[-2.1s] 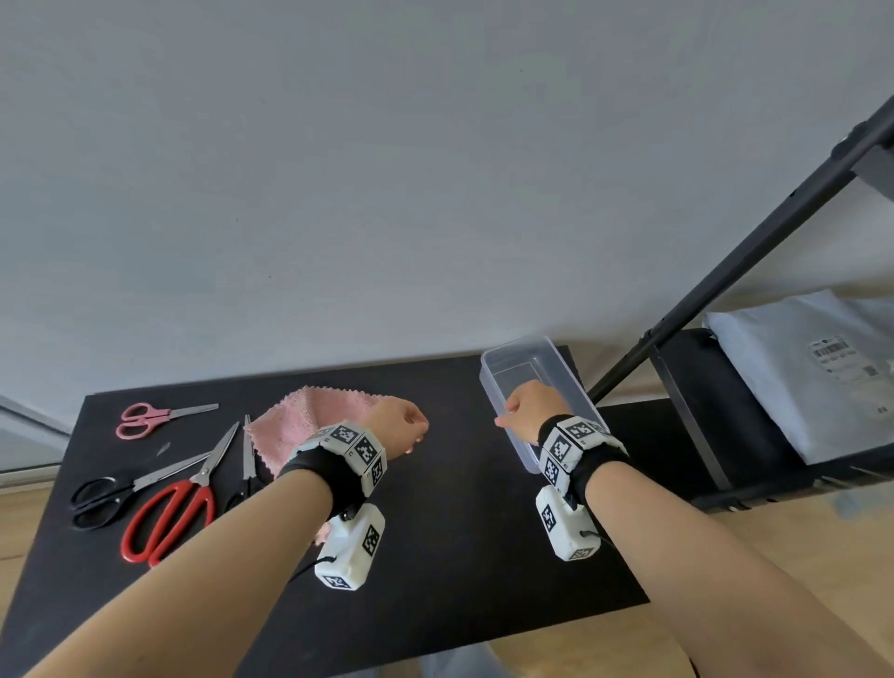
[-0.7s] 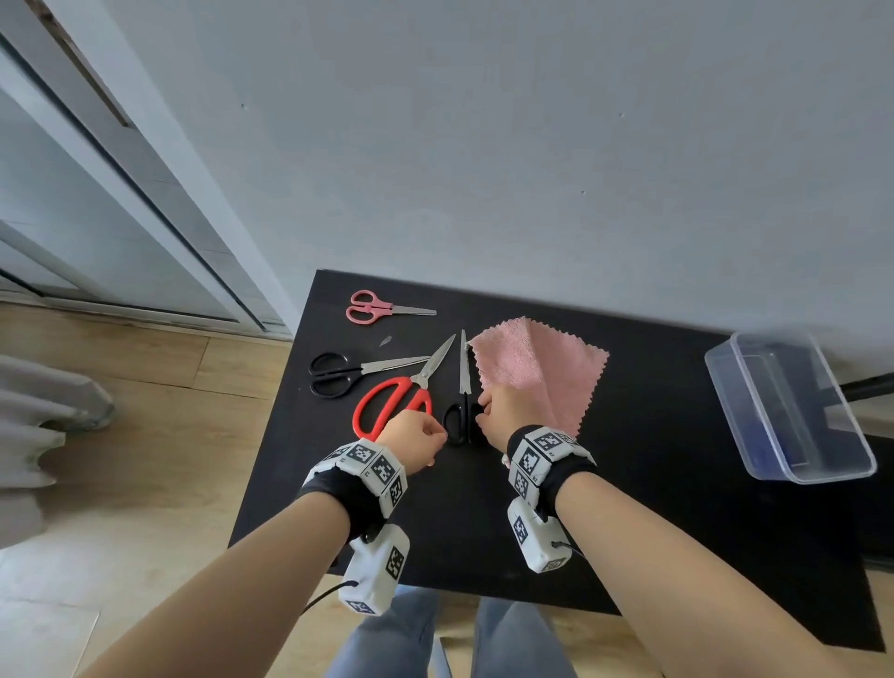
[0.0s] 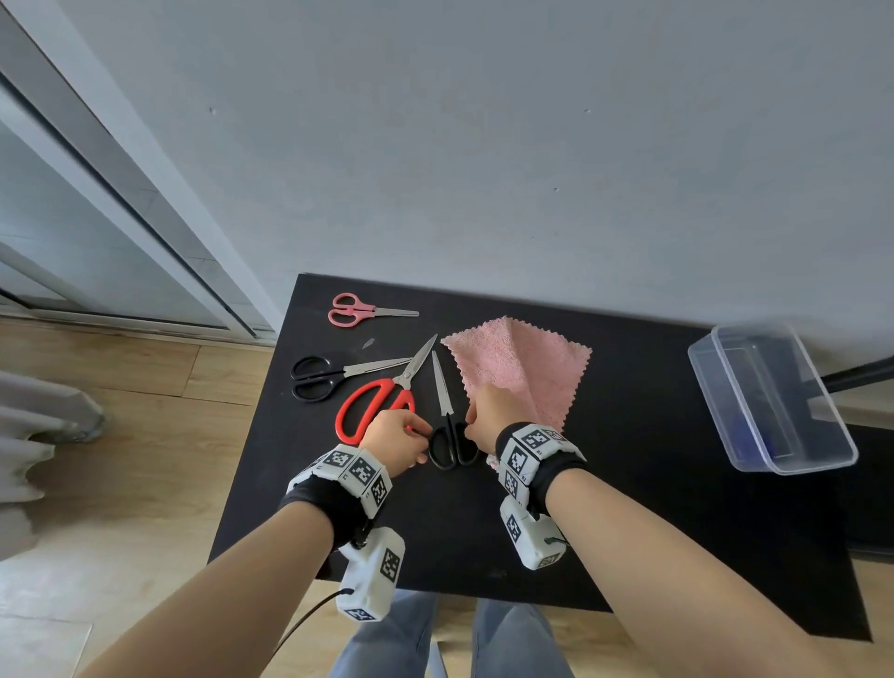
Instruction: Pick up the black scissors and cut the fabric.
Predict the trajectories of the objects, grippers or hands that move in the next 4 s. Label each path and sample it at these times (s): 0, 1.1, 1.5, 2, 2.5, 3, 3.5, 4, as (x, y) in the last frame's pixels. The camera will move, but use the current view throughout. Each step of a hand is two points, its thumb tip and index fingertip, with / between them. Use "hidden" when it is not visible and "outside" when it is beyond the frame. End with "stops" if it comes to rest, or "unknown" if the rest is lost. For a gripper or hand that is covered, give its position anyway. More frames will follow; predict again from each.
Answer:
black-handled scissors: (447, 415) (485, 336) (482, 330) (486, 324) (486, 344) (447, 373) (429, 382) (472, 369)
pink and green cloth: (518, 372) (518, 372) (518, 372) (518, 372) (518, 372) (518, 372) (515, 385) (539, 407)
left hand: (415, 442)/(430, 436) (434, 348)/(464, 344) (437, 322)/(432, 311) (469, 326)/(473, 326) (485, 347)/(488, 343) (447, 373)/(448, 371) (430, 382)/(430, 379) (472, 370)/(464, 369)
right hand: (472, 423)/(472, 416) (500, 376)/(490, 362) (496, 373)/(490, 356) (497, 367)/(490, 351) (501, 385)/(494, 374) (514, 442)/(509, 428) (505, 437)/(503, 436) (543, 365)/(535, 362)

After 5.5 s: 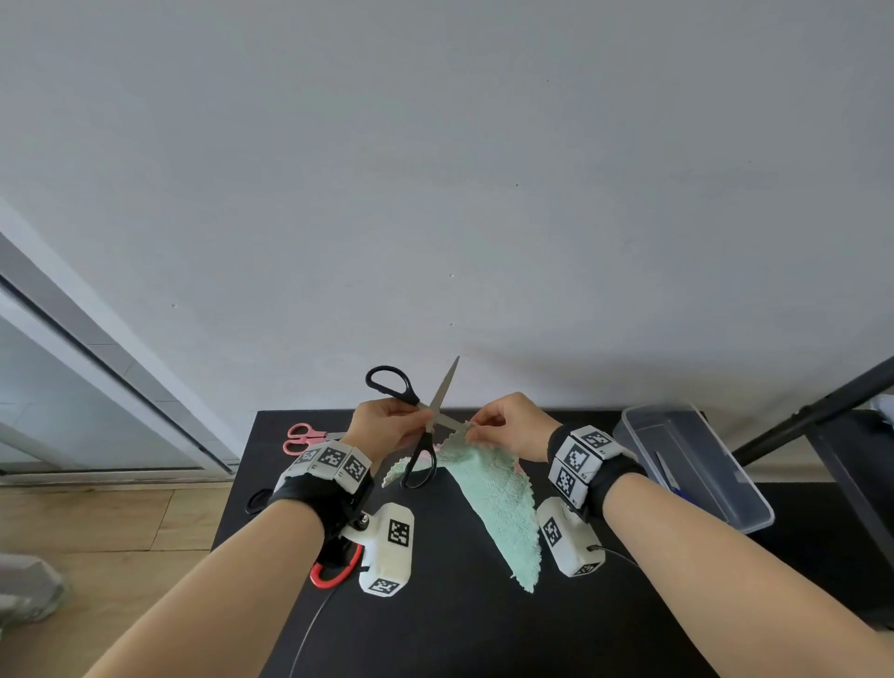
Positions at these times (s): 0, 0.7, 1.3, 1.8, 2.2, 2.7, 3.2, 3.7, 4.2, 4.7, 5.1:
black-handled scissors: (430, 415) (436, 414) (432, 416) (430, 428) (427, 426) (390, 401) (422, 416) (429, 426) (430, 430) (406, 432) (416, 422)
pink and green cloth: (492, 492) (475, 463) (468, 476) (466, 497) (469, 503) (473, 468) (453, 494) (450, 502) (454, 511) (467, 486) (465, 499)
left hand: (429, 414)/(424, 412) (434, 413)/(429, 415) (433, 413)/(427, 414) (432, 429)/(426, 428) (428, 427)/(421, 426) (389, 398)/(386, 398) (420, 419)/(421, 416) (423, 429)/(427, 428) (425, 429)/(426, 430) (404, 432)/(407, 434) (412, 422)/(415, 421)
right hand: (463, 433)/(466, 433) (456, 402)/(456, 409) (443, 423)/(443, 413) (441, 432)/(443, 438) (448, 434)/(451, 439) (488, 416)/(485, 418) (449, 425)/(441, 420) (430, 433)/(425, 433) (439, 430)/(432, 437) (488, 419)/(486, 436) (463, 426)/(460, 436)

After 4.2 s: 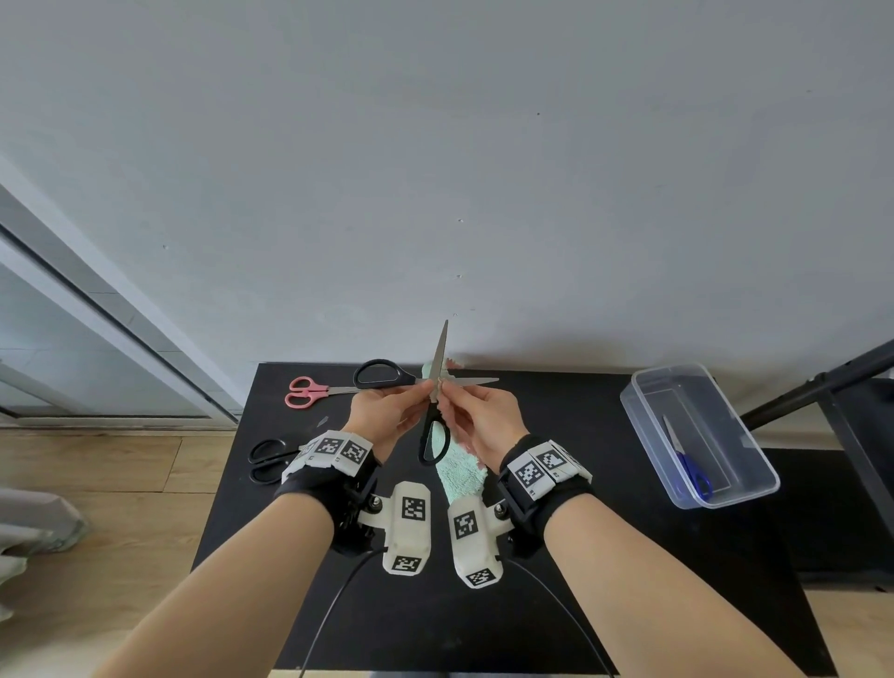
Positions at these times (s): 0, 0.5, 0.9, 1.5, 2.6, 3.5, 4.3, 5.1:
black-handled scissors: (434, 386) (410, 387) (420, 377) (434, 377) (407, 383) (420, 384) (422, 405) (422, 371)
pink and green cloth: (458, 466) (473, 438) (466, 449) (450, 467) (458, 450) (453, 452) (456, 457) (471, 417)
left hand: (429, 384)/(430, 386) (407, 387)/(410, 389) (416, 377)/(419, 376) (431, 381)/(436, 382) (405, 382)/(408, 388) (424, 382)/(423, 387) (426, 401)/(424, 408) (423, 370)/(421, 372)
right hand: (443, 385)/(436, 392) (495, 376)/(492, 393) (469, 382)/(465, 392) (436, 381)/(435, 387) (488, 379)/(485, 410) (443, 376)/(447, 387) (449, 383)/(456, 399) (485, 343)/(492, 358)

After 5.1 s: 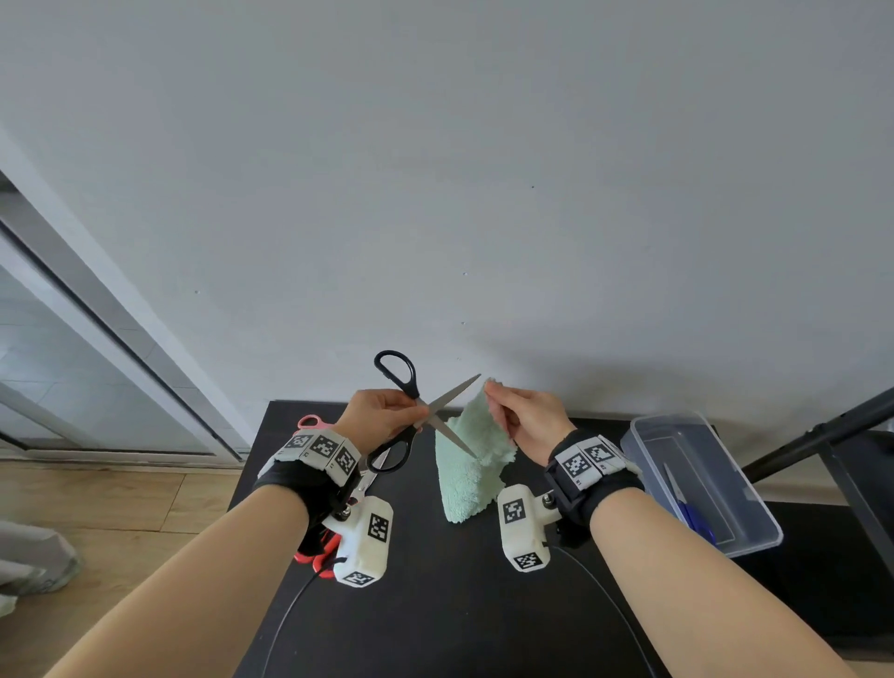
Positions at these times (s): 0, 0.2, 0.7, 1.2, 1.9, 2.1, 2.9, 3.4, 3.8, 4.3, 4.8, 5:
black-handled scissors: (425, 412) (432, 401) (437, 394) (436, 400) (436, 404) (433, 416) (430, 428) (432, 427) (427, 425) (420, 431) (434, 430) (435, 431)
pink and green cloth: (471, 459) (465, 461) (459, 457) (453, 465) (455, 471) (457, 467) (449, 459) (449, 467) (453, 469) (482, 463) (445, 481) (447, 482)
left hand: (426, 411)/(424, 413) (437, 399)/(432, 402) (443, 392)/(437, 399) (440, 407)/(436, 409) (441, 411)/(435, 411) (436, 419)/(429, 417) (437, 429)/(425, 432) (438, 428)/(431, 426) (431, 424)/(426, 422) (421, 430)/(416, 431) (435, 436)/(429, 434) (436, 436)/(430, 433)
right hand: (485, 387)/(491, 401) (466, 389)/(467, 409) (448, 392)/(452, 400) (435, 394)/(442, 407) (440, 394)/(448, 418) (451, 387)/(470, 412) (434, 392)/(445, 417) (441, 426)/(444, 424) (462, 417)/(464, 419) (493, 399)/(492, 401) (440, 431)/(440, 425) (441, 435)/(443, 431)

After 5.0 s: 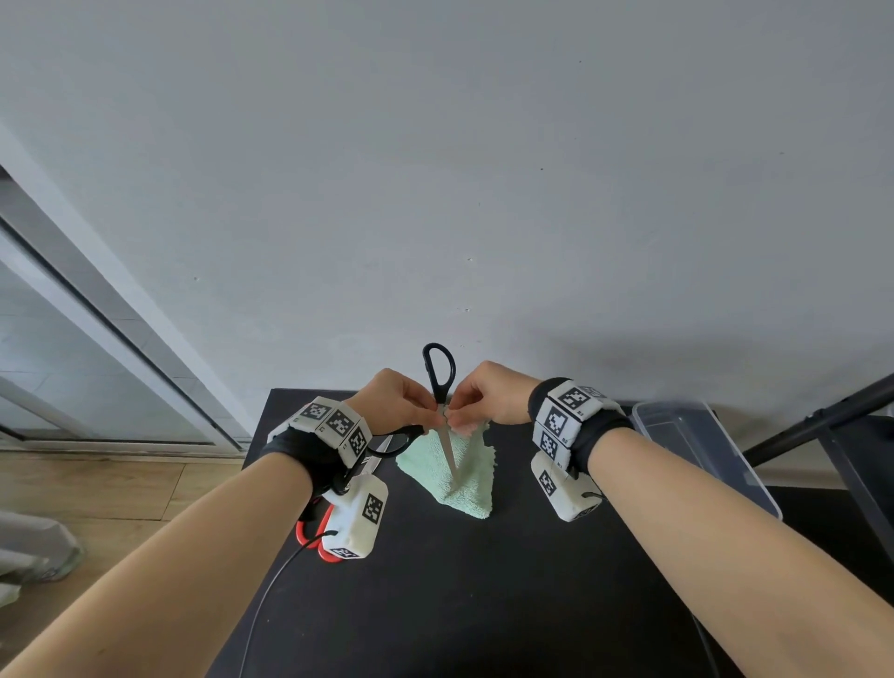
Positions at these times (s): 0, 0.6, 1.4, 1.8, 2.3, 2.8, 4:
black-handled scissors: (441, 418) (433, 419) (430, 421) (417, 435) (418, 446) (433, 427) (426, 404)
pink and green cloth: (455, 468) (459, 462) (462, 462) (461, 472) (457, 477) (473, 477) (473, 477)
left hand: (443, 422)/(437, 419) (433, 418)/(429, 419) (430, 423)/(426, 419) (420, 435)/(418, 434) (421, 444)/(418, 443) (436, 428)/(432, 425) (433, 412)/(414, 415)
right hand: (447, 421)/(448, 418) (475, 413)/(477, 412) (488, 410)/(489, 411) (489, 445)/(490, 448) (484, 462)/(484, 458) (469, 371)/(468, 374) (465, 410)/(468, 402)

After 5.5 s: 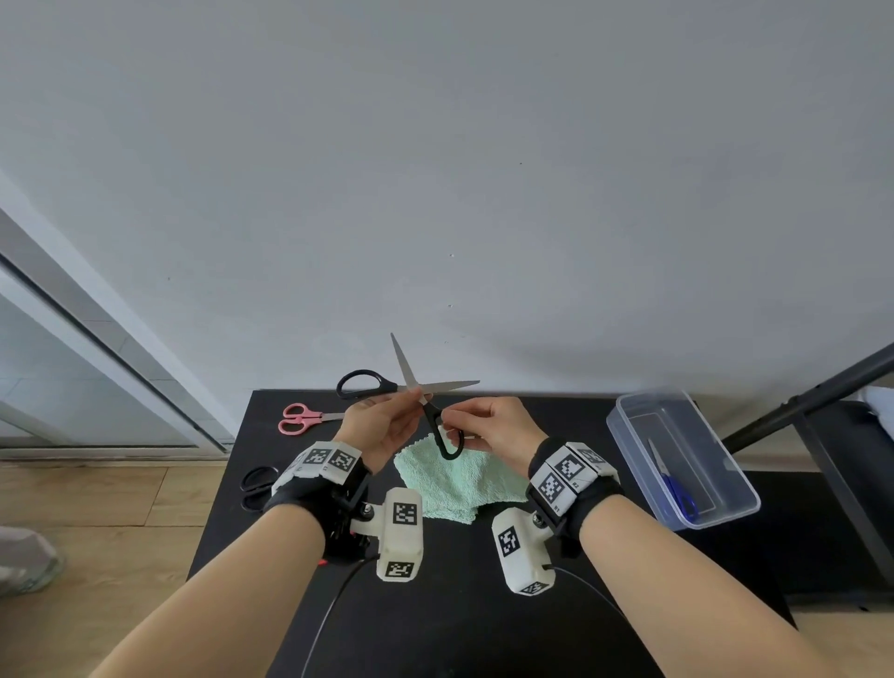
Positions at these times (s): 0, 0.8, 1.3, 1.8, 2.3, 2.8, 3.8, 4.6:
black-handled scissors: (418, 393) (437, 468) (437, 475) (432, 463) (440, 417) (435, 403) (414, 385) (436, 401)
pink and green cloth: (455, 477) (455, 477) (457, 464) (464, 457) (447, 475) (448, 473) (460, 465) (453, 472)
left hand: (418, 390)/(421, 391) (438, 464)/(439, 466) (440, 473)/(439, 476) (436, 461)/(433, 462) (444, 422)/(440, 422) (438, 403)/(438, 406) (416, 381)/(411, 385) (442, 400)/(438, 406)
right hand: (444, 414)/(442, 417) (513, 483)/(527, 472) (501, 486)/(516, 487) (516, 439)/(514, 440) (456, 414)/(451, 413) (435, 414)/(436, 410) (489, 410)/(490, 411) (442, 409)/(448, 411)

